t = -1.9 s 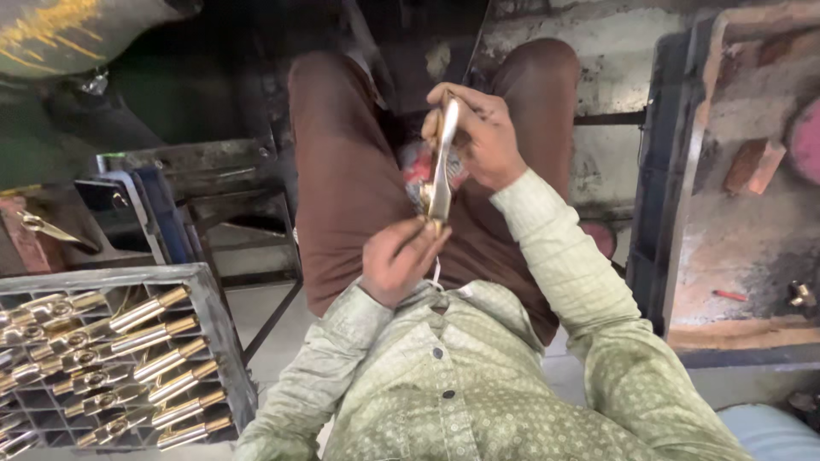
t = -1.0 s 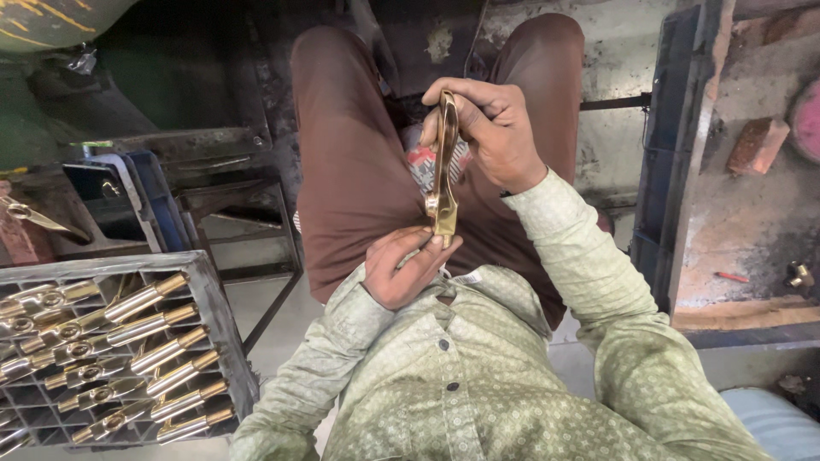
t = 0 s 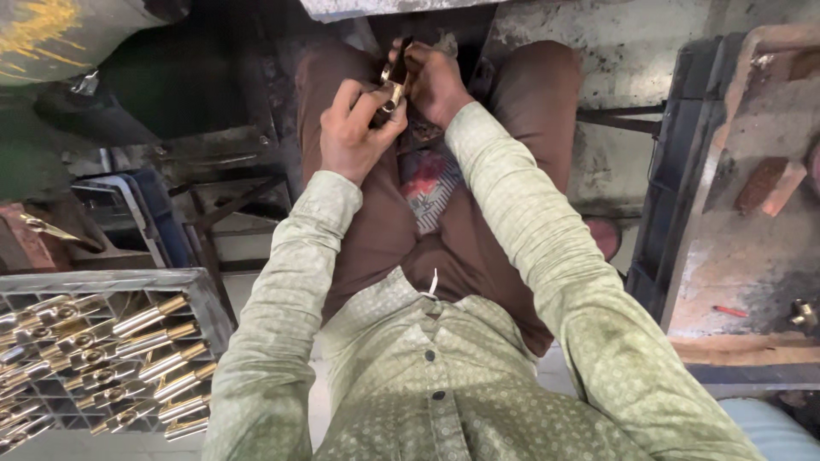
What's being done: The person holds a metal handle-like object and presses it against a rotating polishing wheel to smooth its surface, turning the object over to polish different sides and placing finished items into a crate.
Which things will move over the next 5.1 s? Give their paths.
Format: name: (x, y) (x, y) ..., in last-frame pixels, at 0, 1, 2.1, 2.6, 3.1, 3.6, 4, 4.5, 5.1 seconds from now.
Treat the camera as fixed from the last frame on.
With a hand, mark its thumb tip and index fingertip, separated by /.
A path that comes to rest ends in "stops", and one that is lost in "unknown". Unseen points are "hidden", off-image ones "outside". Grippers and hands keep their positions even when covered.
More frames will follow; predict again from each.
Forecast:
polished brass faucet handle: (396, 79) (398, 77) (415, 236) (416, 238) (390, 95) (390, 82) (391, 83) (392, 80) (421, 182)
left hand: (400, 103)/(389, 93) (406, 98)/(390, 98) (403, 296)/(385, 298) (409, 298)/(390, 301) (388, 130)/(375, 118) (392, 101)/(374, 105) (396, 103)/(377, 104) (395, 103)/(377, 104) (410, 256)/(394, 251)
right hand: (411, 46)/(399, 41) (411, 42)/(401, 40) (447, 180)/(422, 164) (442, 180)/(417, 168) (413, 57)/(399, 52) (409, 49)/(397, 44) (411, 49)/(400, 43) (407, 51)/(400, 46) (452, 117)/(430, 111)

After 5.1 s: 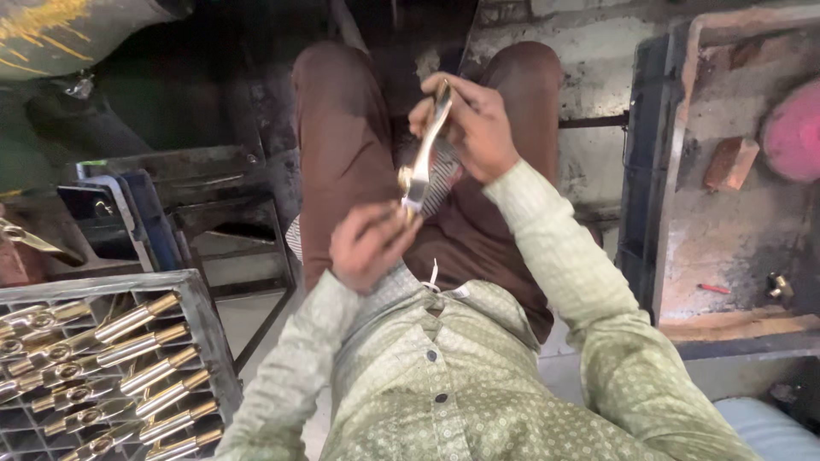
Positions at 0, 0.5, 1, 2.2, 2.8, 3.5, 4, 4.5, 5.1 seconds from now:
polished brass faucet handle: (424, 151) (427, 185) (417, 87) (409, 78) (428, 169) (418, 202) (422, 196) (418, 211) (418, 219)
left hand: (415, 222)/(401, 213) (420, 258)/(405, 254) (428, 116)/(414, 102) (426, 76)/(409, 72) (395, 222)/(380, 209) (373, 251)/(358, 234) (360, 242)/(354, 224) (342, 223)/(331, 204) (327, 236)/(316, 222)
right hand: (450, 93)/(429, 90) (451, 126)/(425, 122) (429, 55)/(416, 55) (416, 55)/(409, 58) (476, 124)/(462, 118) (477, 176)/(469, 159) (481, 174)/(475, 166) (485, 209)/(479, 208) (481, 208)/(486, 212)

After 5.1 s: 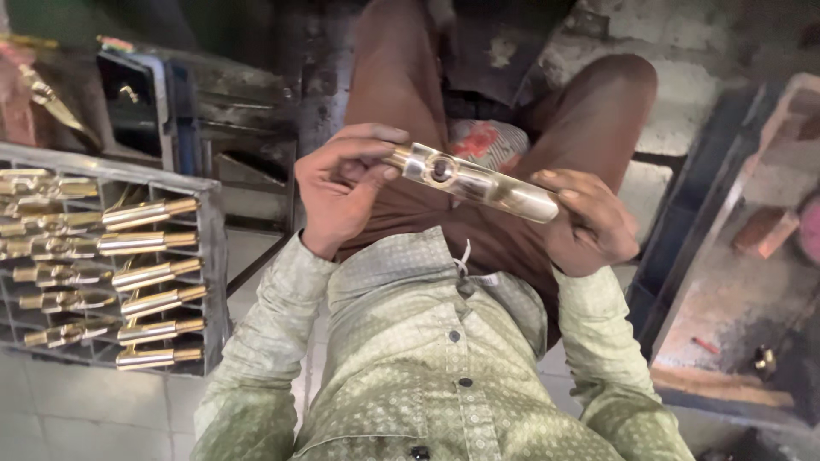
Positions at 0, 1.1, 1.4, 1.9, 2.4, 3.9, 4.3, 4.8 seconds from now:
polished brass faucet handle: (474, 183) (107, 352) outside outside outside (125, 328) stops
polished brass faucet handle: (67, 334) (67, 334) (67, 334) (67, 334) (67, 334) outside (370, 92) (539, 142)
right hand: (556, 185)/(570, 188) (512, 105)/(510, 96) (511, 104)/(510, 96) (515, 102)/(514, 94) (505, 96)/(504, 87) (498, 106)/(497, 98) (508, 133)/(508, 96) (574, 175)/(598, 137)

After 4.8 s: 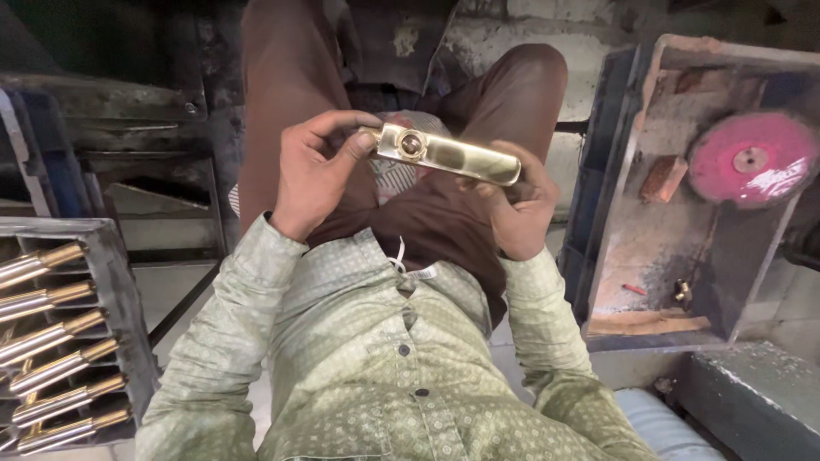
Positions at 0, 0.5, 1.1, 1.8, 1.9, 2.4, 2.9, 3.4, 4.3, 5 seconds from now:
polished brass faucet handle: (445, 152) (431, 166) (421, 181) (425, 180) (423, 181) (418, 185) (413, 182) (412, 189) (417, 202) (401, 224)
left hand: (374, 138)/(377, 123) (361, 158)/(357, 134) (356, 165)/(361, 150) (362, 171)/(367, 158) (360, 167)/(364, 158) (348, 175)/(352, 159) (333, 178)/(336, 159) (331, 185)/(332, 159) (353, 185)/(361, 159) (395, 158)/(419, 154)
right hand: (479, 182)/(495, 143) (465, 194)/(482, 159) (481, 192)/(467, 189) (491, 167)/(469, 209) (491, 170)/(460, 211) (519, 172)/(445, 192) (473, 209)/(458, 163) (467, 220)/(465, 174) (410, 236)/(399, 203) (399, 271)/(393, 189)

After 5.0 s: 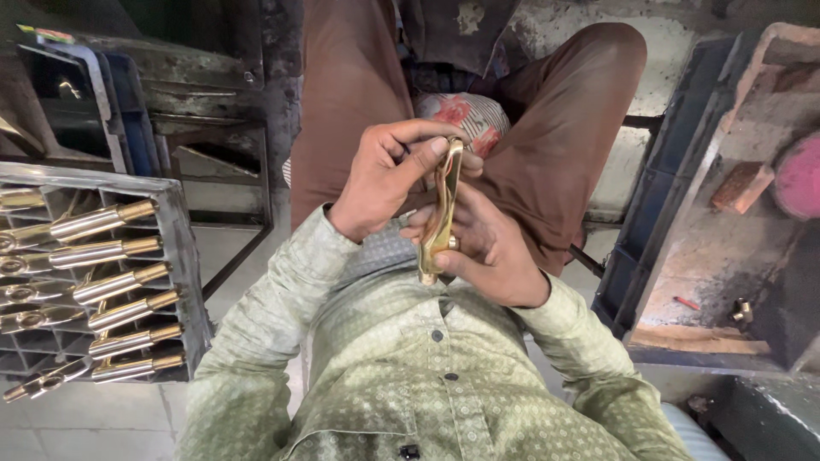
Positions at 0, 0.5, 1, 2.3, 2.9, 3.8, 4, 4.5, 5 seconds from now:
polished brass faucet handle: (441, 211) (446, 214) (462, 179) (471, 23) (447, 125) (461, 76) (463, 27) stops
left hand: (439, 143)/(464, 139) (446, 142)/(470, 139) (458, 100)/(478, 98) outside/(477, 3) (459, 57)/(487, 74) (454, 24)/(480, 43) outside/(476, 7) outside/(475, 0) outside/(467, 8)
right hand: (435, 259)/(434, 175) (443, 260)/(435, 180) (461, 235)/(437, 173) (472, 18)/(460, 21) (403, 160)/(412, 148) (439, 95)/(442, 91) (447, 29)/(450, 32) (454, 14)/(456, 20) (452, 12)/(454, 18)

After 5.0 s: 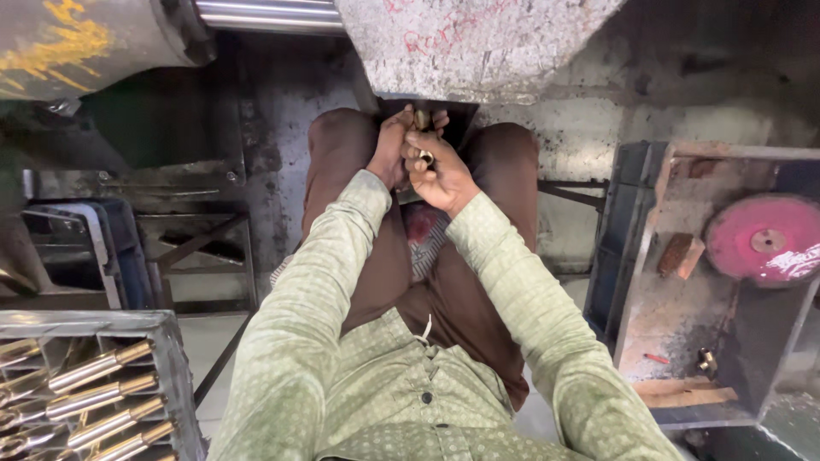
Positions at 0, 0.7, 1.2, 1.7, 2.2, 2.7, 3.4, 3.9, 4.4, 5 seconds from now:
polished brass faucet handle: (423, 134) (422, 294) (429, 300) (436, 317) (447, 303) (432, 267) (323, 295) (28, 417) (12, 446) outside
left hand: (407, 106)/(428, 116) (423, 245)/(460, 247) (427, 257)/(462, 255) (406, 278)/(432, 258) (363, 290)/(365, 259) (379, 299)/(382, 274) (306, 348)/(329, 359) outside unknown
right hand: (415, 135)/(417, 139) (372, 342)/(395, 306) (384, 356)/(402, 314) (442, 404)/(423, 348) (421, 350)/(411, 306) (395, 319)/(403, 268) (328, 354)/(317, 294) (404, 208)/(399, 188) (420, 192)/(418, 175) (422, 195)/(422, 178)

